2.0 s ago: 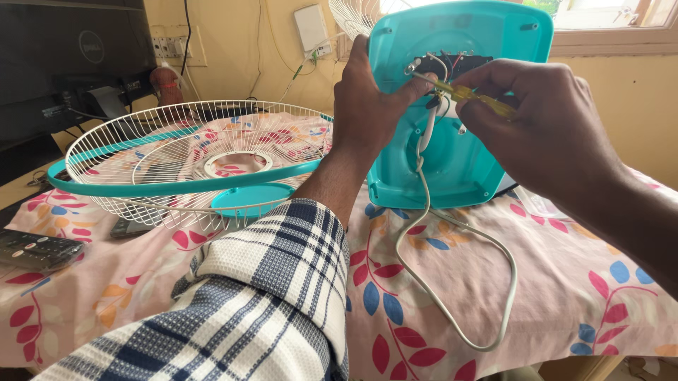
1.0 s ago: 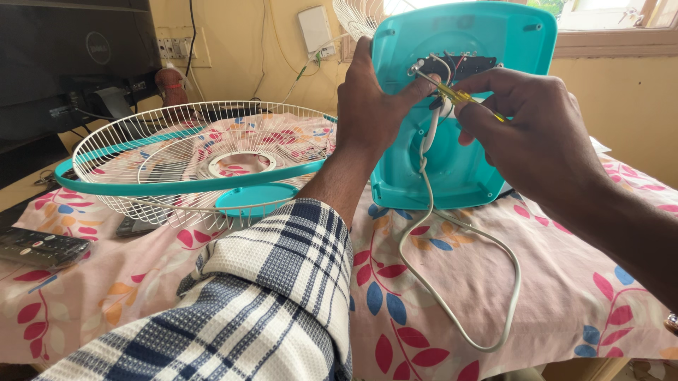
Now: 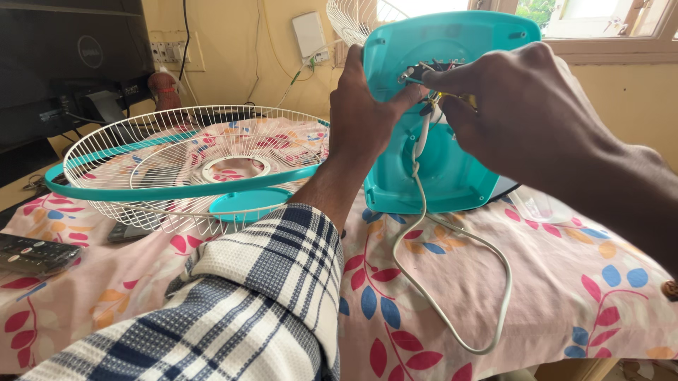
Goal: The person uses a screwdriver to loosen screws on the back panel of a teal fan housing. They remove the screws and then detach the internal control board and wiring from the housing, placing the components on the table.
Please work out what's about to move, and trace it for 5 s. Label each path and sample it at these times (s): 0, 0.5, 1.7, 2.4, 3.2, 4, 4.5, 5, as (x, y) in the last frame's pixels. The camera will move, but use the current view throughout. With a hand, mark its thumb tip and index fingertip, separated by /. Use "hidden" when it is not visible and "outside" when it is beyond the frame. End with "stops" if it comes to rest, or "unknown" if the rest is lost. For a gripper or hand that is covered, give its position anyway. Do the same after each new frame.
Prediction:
yellow-handled screwdriver: (458, 94) (461, 94) (460, 78) (456, 85) (461, 82) (461, 73) (451, 96) (456, 88)
right hand: (450, 104)/(421, 72) (450, 92)/(456, 86) (442, 81)/(460, 84) (448, 101)/(445, 78) (461, 91)/(468, 75) (453, 94)/(465, 81) (453, 84)/(443, 96) (464, 73)/(455, 88)

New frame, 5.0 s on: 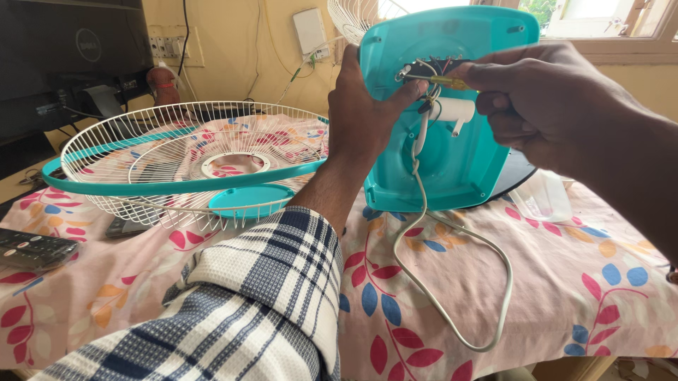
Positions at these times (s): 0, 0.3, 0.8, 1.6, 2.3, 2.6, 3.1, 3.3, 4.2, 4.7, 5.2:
yellow-handled screwdriver: (458, 84) (462, 64) (446, 70) (438, 107) (435, 99) (448, 100) (447, 115) (445, 106) (449, 102) (454, 85) (456, 75)
right hand: (465, 68)/(457, 83) (455, 68)/(452, 67) (423, 76)/(431, 61) (441, 114)/(431, 118) (448, 109)/(429, 85) (434, 114)/(418, 82) (467, 114)/(443, 118) (454, 96)/(424, 110) (442, 116)/(430, 82) (448, 89)/(459, 73) (451, 79)/(448, 73)

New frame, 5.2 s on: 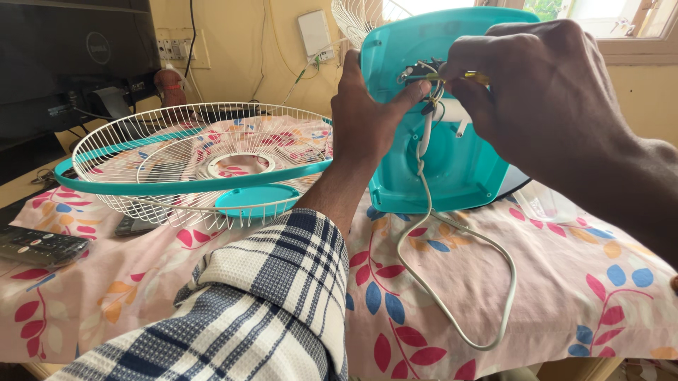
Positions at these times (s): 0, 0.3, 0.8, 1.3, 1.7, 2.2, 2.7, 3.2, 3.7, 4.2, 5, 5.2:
yellow-handled screwdriver: (461, 76) (466, 74) (458, 88) (461, 76) (456, 84) (455, 90) (457, 77) (460, 89) (467, 74) (463, 92) (462, 73) (466, 81)
right hand: (455, 80)/(452, 74) (462, 85)/(458, 68) (466, 93)/(459, 93) (456, 84)/(446, 64) (448, 104)/(449, 75) (450, 91)/(451, 92) (450, 91)/(448, 73) (461, 102)/(460, 76) (468, 87)/(463, 62) (472, 98)/(471, 91) (472, 88)/(468, 59) (475, 95)/(467, 64)

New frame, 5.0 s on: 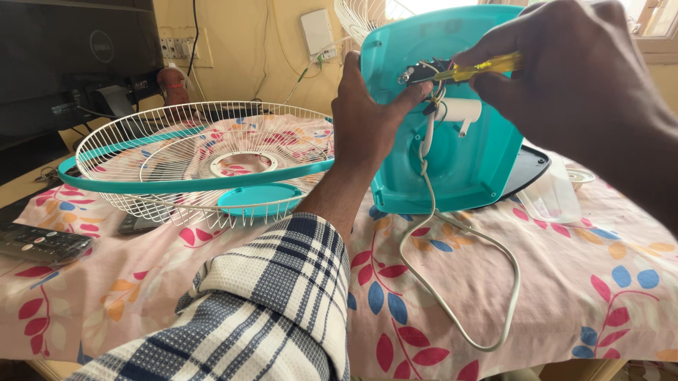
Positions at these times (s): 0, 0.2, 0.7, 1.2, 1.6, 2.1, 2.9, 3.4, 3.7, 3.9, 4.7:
yellow-handled screwdriver: (468, 71) (473, 79) (504, 117) (489, 148) (536, 196) (544, 223) (525, 226) stops
left hand: (429, 85)/(386, 61) (429, 87)/(388, 65) (422, 82)/(358, 52) (412, 88)/(400, 71) (406, 69)/(392, 69) (405, 71)/(390, 82) (364, 85)/(349, 79) (371, 111)/(365, 64) (385, 84)/(370, 63) (375, 50)/(366, 52) (375, 67)/(374, 61)
right hand: (478, 87)/(474, 57) (481, 94)/(473, 62) (515, 142)/(514, 128) (500, 167)/(497, 152) (538, 209)/(536, 194) (555, 239)/(541, 213) (425, 67)/(430, 82) (407, 73)/(416, 86) (410, 77)/(417, 74) (413, 81)/(416, 68) (409, 79)/(420, 80)

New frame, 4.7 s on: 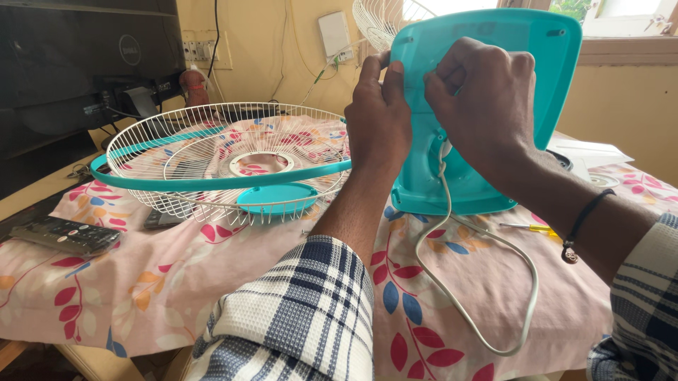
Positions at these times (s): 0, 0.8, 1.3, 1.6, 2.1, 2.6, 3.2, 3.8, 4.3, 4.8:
teal fan housing: (477, 114) (472, 116) (474, 115) (473, 115) (473, 115) (472, 110) (494, 110) stops
small metal screw: hidden hidden hidden hidden hidden (498, 128) (578, 176) (606, 185) (554, 202) (526, 207)
left hand: (396, 65)/(395, 59) (392, 67)/(391, 61) (393, 68)/(392, 59) (394, 69)/(391, 60) (394, 71)/(391, 61) (388, 82)/(382, 59) (403, 118)/(392, 64) (452, 131)/(453, 97) (442, 149)/(447, 118) (442, 150)/(450, 125)
right hand: (431, 77)/(441, 78) (428, 71)/(451, 70) (428, 81)/(441, 85) (428, 81)/(441, 83) (436, 89)/(447, 87) (502, 136)/(498, 142) (590, 178)/(572, 188) (611, 188)/(603, 189) (559, 207)/(563, 199) (533, 216)/(531, 208)

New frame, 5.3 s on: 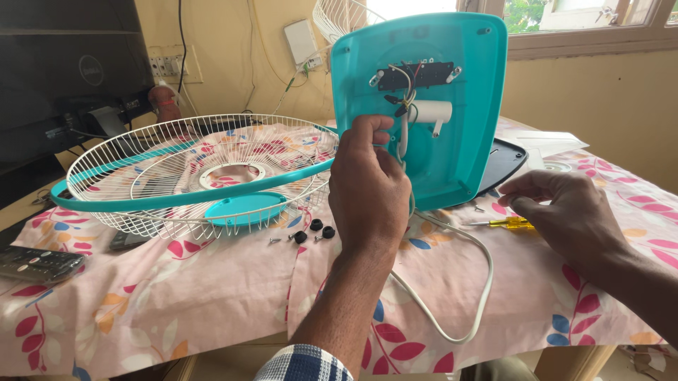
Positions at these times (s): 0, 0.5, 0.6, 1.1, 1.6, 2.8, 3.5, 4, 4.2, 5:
yellow-handled screwdriver: (511, 223) (511, 223) (511, 223) (529, 189) (507, 117) (492, 101) (502, 82) (503, 77) (507, 81) (504, 72)
left hand: (382, 153)/(385, 127) (389, 123)/(383, 99) (385, 111)/(377, 83) (400, 91)/(401, 52) unknown
right hand: (514, 200)/(506, 194) (526, 209)/(518, 197) (543, 219)/(527, 201) (538, 202)/(534, 186) (514, 128)/(511, 126) (499, 109)/(482, 113) (494, 89)/(490, 73) (493, 87)/(488, 69) (500, 91)/(496, 70) (489, 80)/(475, 68)

